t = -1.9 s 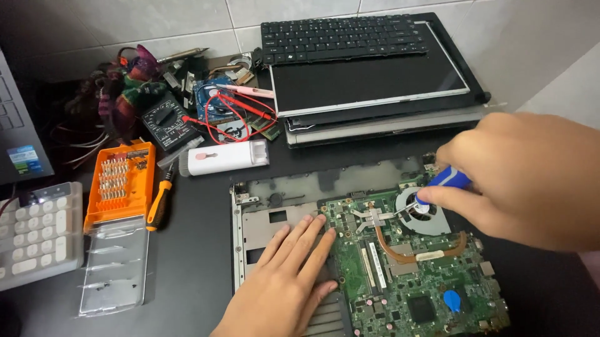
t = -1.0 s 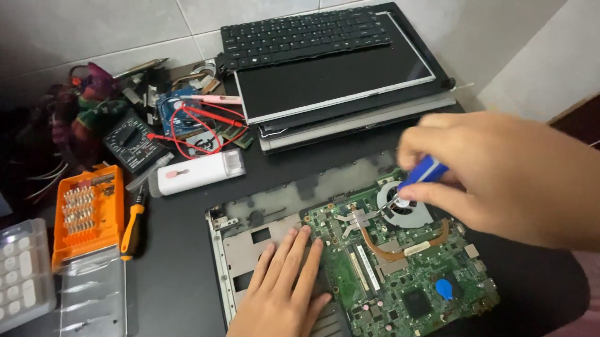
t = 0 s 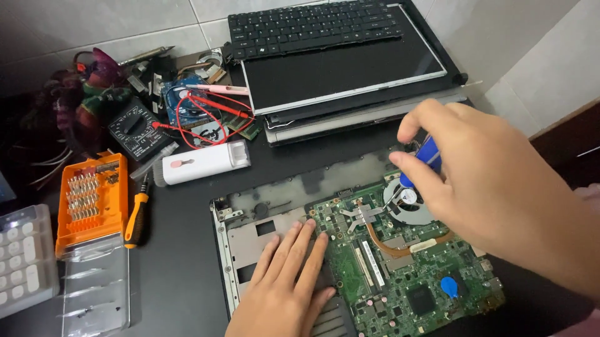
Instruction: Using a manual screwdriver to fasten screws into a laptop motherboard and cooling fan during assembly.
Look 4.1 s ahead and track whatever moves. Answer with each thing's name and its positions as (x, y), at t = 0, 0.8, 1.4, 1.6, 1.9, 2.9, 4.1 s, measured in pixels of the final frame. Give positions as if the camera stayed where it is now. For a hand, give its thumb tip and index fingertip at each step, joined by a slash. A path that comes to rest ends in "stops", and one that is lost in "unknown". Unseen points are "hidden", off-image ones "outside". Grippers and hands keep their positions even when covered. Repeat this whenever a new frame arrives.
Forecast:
blue and white screwdriver: (411, 176) (411, 185) (420, 184) (424, 182) (421, 181) (353, 177) (296, 187)
right hand: (399, 162)/(410, 151) (418, 193)/(426, 181) (414, 185)/(468, 184) (420, 183)/(478, 184) (418, 182)/(466, 182) (381, 180)/(360, 159) (329, 184)/(316, 168)

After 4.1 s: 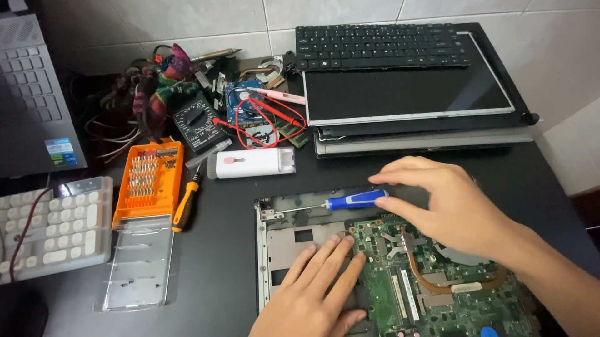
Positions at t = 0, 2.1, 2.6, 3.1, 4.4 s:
left hand: (368, 309)/(363, 258) outside outside (224, 316)/(223, 308) (227, 274)/(236, 264)
right hand: (379, 207)/(366, 188) (475, 209)/(448, 244) (562, 243)/(517, 213) (569, 221)/(539, 224) outside

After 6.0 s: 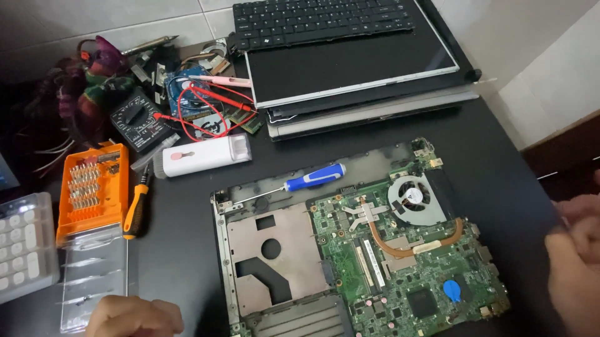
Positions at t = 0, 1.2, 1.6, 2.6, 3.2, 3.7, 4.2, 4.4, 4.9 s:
left hand: (133, 306)/(150, 333) (163, 306)/outside (148, 318)/outside (174, 335)/outside (178, 313)/(190, 302) (168, 331)/(148, 287) outside/(142, 309) outside/(196, 284) (260, 219)/(267, 200)
right hand: (541, 216)/(554, 216) (537, 218)/(545, 199) (528, 195)/(527, 178) (551, 227)/(531, 234) (535, 261)/(545, 229) (563, 214)/(527, 225) unknown

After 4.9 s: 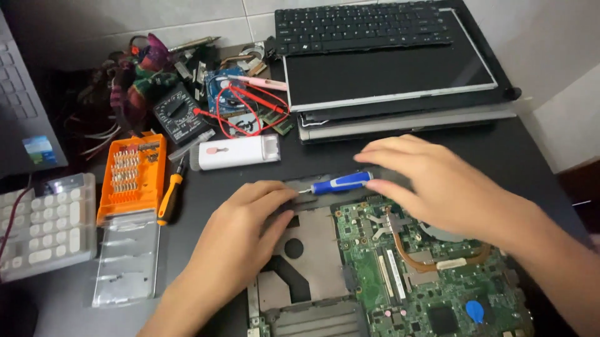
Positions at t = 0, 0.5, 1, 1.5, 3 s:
blue and white screwdriver: (322, 187) (327, 187) (396, 174) (390, 181) (389, 187)
left hand: (290, 214)/(297, 197) (296, 197)/(295, 205) (380, 199)/(375, 203) (380, 203)/(364, 214) (376, 204)/(363, 214)
right hand: (375, 183)/(359, 161) (363, 188)/(356, 175) (412, 165)/(397, 136) (403, 173)/(388, 140) (391, 189)/(392, 168)

